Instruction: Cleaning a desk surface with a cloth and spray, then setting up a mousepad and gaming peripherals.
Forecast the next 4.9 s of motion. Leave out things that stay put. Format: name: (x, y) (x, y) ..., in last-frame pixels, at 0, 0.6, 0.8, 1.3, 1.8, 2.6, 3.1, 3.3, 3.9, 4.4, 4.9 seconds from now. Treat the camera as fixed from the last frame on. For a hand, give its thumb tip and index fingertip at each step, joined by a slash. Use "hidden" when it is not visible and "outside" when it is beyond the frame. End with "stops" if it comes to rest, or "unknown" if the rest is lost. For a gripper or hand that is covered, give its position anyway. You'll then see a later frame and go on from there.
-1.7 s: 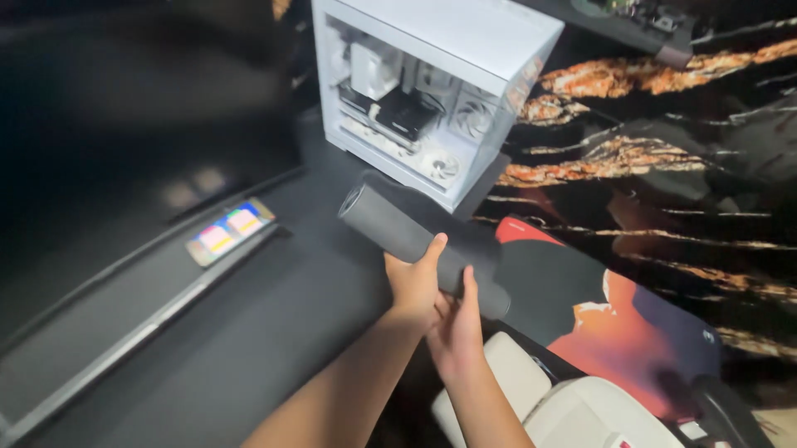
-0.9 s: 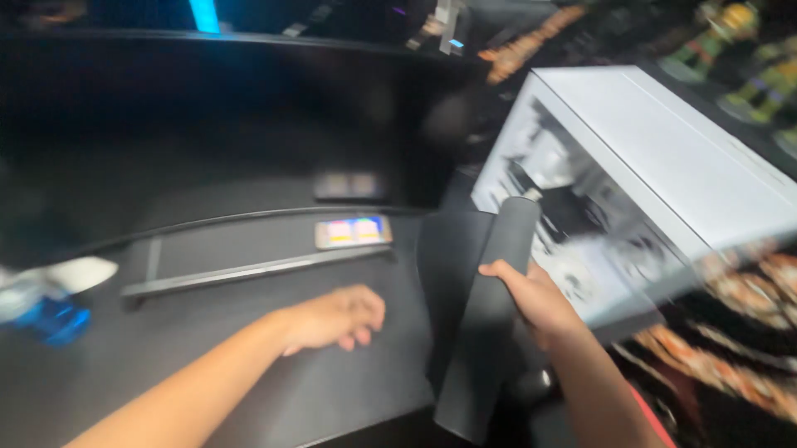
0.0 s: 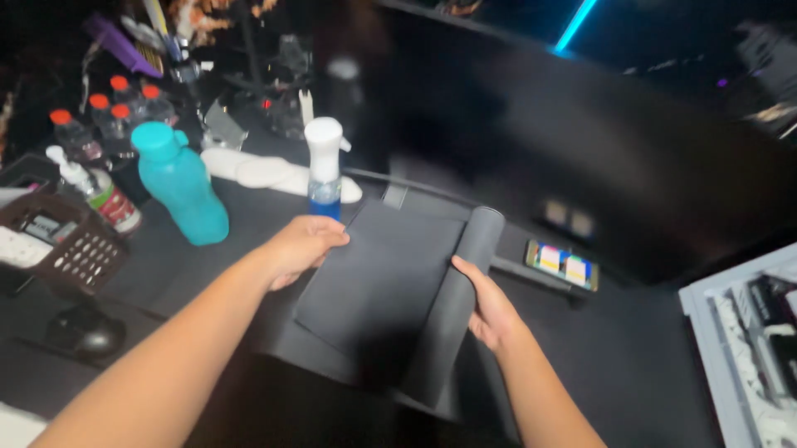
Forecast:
black desk mat with white cat print: (401, 296) (341, 300) (346, 303) (351, 293) (389, 312) (426, 332) (419, 314) (428, 314) (458, 326) (467, 326) (446, 324)
left hand: (345, 239)/(349, 241) (331, 247)/(330, 244) (335, 246)/(335, 245) (334, 250)/(330, 250) (299, 266)/(298, 264) (385, 285)/(380, 272) (485, 310)/(481, 299) (493, 307)/(489, 292) (493, 303)/(488, 278) (423, 286)/(422, 273) (282, 256)/(269, 249)
right hand: (457, 259)/(441, 265) (372, 280)/(392, 283) (385, 286)/(398, 292) (394, 289)/(427, 273) (503, 334)/(535, 323) (557, 380)/(609, 361) (601, 365)/(626, 360) (615, 369)/(628, 367) (634, 383)/(638, 388) (592, 367)/(600, 357) (449, 294)/(451, 285)

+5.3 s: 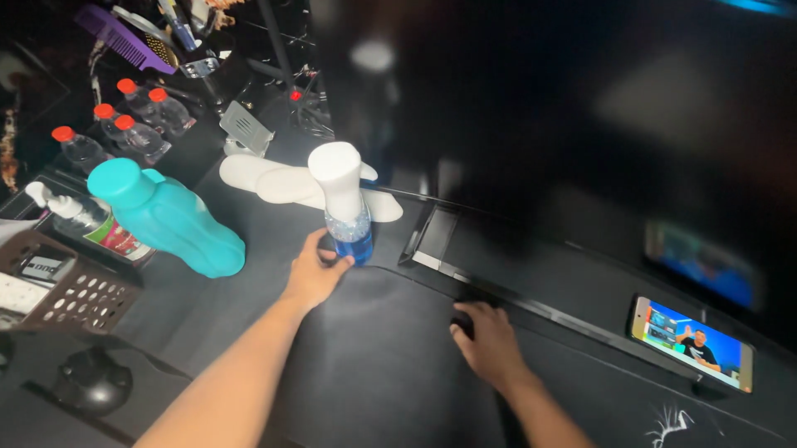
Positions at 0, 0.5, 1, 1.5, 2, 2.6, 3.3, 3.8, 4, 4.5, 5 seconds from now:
black desk mat with white cat print: (498, 392) (498, 392) (511, 397) (515, 391) (517, 393) (516, 386) (511, 371) stops
white spray bottle with blue liquid: (345, 208) (345, 208) (345, 208) (345, 208) (345, 208) (345, 208) (345, 208) (345, 208) (345, 208) (345, 208) (358, 174)
left hand: (351, 261)/(330, 236) (363, 244)/(346, 219) (353, 274)/(345, 272) (353, 257)/(348, 257) (353, 265)/(341, 265) (335, 278)/(327, 276) (408, 259)/(405, 243) (412, 249)/(416, 232) (418, 246)/(421, 233) (419, 245)/(420, 233) (382, 222)/(352, 208)
right hand: (455, 330)/(460, 307) (468, 322)/(474, 300) (470, 315)/(474, 299) (507, 349)/(518, 321) (624, 428)/(639, 412) outside (697, 417)/(711, 396) (697, 403)/(711, 396) (702, 402)/(713, 393) (699, 399)/(713, 394) (646, 380)/(669, 389)

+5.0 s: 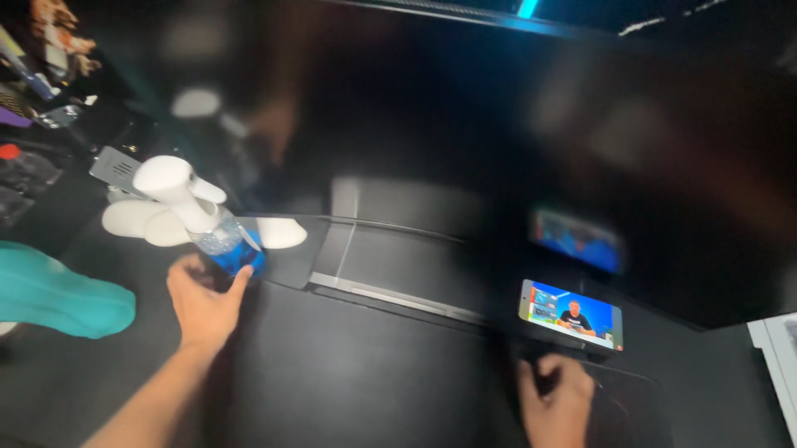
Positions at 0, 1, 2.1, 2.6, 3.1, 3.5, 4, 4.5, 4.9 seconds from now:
black desk mat with white cat print: (411, 392) (411, 392) (434, 394) (439, 397) (451, 395) (444, 393) (445, 391) (428, 386) (428, 386)
white spray bottle with blue liquid: (209, 224) (163, 217) stops
left hand: (243, 272)/(204, 265) (235, 298)/(196, 286) (228, 347)/(228, 338) (220, 358)/(221, 347) (226, 357)/(222, 349) (229, 357)/(223, 350) (245, 348)/(235, 339) (366, 311)/(361, 289) (338, 301)/(329, 282)
right hand: (529, 365)/(548, 367) (449, 359)/(451, 350) outside (700, 441)/(708, 442) (702, 436)/(710, 439) (716, 445)/(721, 444) outside (591, 391)/(603, 368) (605, 358)/(623, 341)

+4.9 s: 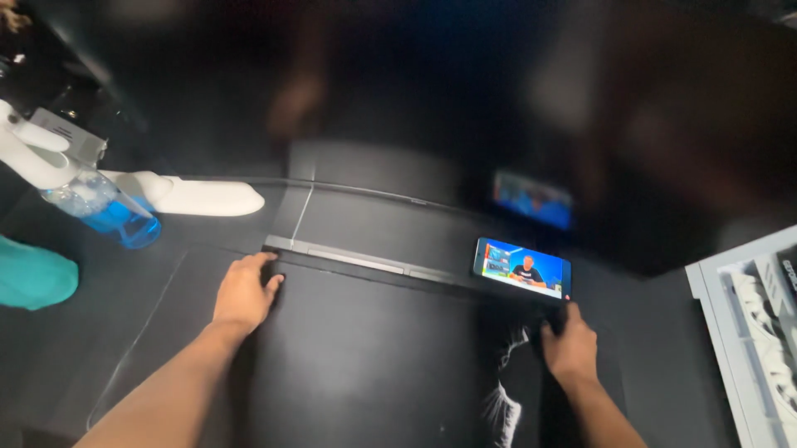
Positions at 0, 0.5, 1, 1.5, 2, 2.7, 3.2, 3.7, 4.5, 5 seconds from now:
left hand: (279, 276)/(268, 256) (262, 250)/(264, 234) (269, 250)/(270, 236) (242, 243)/(255, 226) (168, 186)/(180, 172) (277, 316)/(295, 291) outside/(406, 392) outside outside outside
right hand: (546, 324)/(564, 308) (551, 316)/(563, 304) (550, 314)/(561, 304) (576, 324)/(587, 305) (607, 261)/(600, 247) (377, 308)/(346, 310) outside outside outside unknown

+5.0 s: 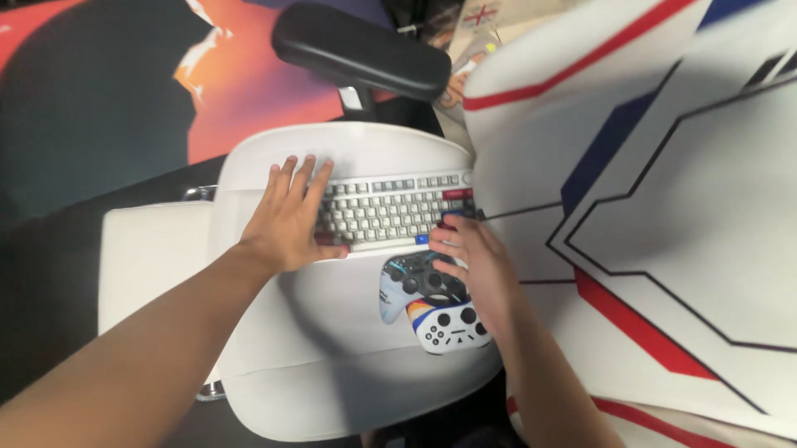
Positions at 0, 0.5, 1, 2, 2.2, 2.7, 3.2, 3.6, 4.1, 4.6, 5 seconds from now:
white keyboard with red and blue keys: (392, 213) (396, 203) (385, 203) (244, 341) (70, 418) outside outside outside outside outside outside
left hand: (342, 258)/(326, 159) (366, 260)/(373, 165) (371, 250)/(398, 162) (247, 379)/(208, 296) outside/(8, 366) outside outside outside outside outside outside
right hand: (466, 218)/(445, 220) (482, 220)/(462, 222) (474, 233)/(455, 234) (299, 282)/(282, 285) (136, 330)/(135, 332) outside outside outside outside outside outside

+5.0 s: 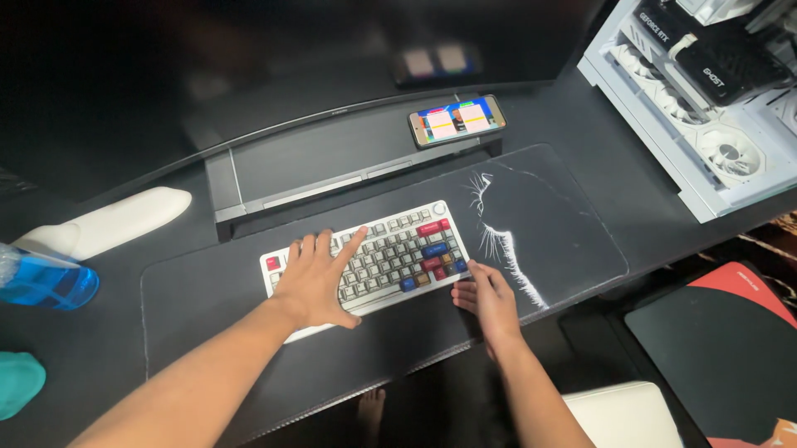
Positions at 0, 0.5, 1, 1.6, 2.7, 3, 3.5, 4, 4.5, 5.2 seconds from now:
white keyboard with red and blue keys: (366, 269) (370, 265) (353, 296) stops
gray and light blue game controller: outside outside outside outside (681, 446) (592, 289) (380, 202) (148, 290) outside outside
white game controller with colored stripes: hidden hidden hidden outside outside outside (545, 306) (344, 235) (92, 340) (64, 370)
left hand: (350, 326)/(363, 228) (357, 321)/(368, 223) (500, 347)/(509, 256) outside outside/(658, 402) (561, 320)/(569, 259) (364, 252)/(349, 173) (165, 337)/(96, 290) outside outside
right hand: (474, 265)/(466, 269) (480, 264)/(473, 263) (604, 378)/(588, 361) outside outside outside (550, 281)/(535, 279) (329, 223)/(326, 221) (23, 347)/(56, 342) outside/(51, 361)

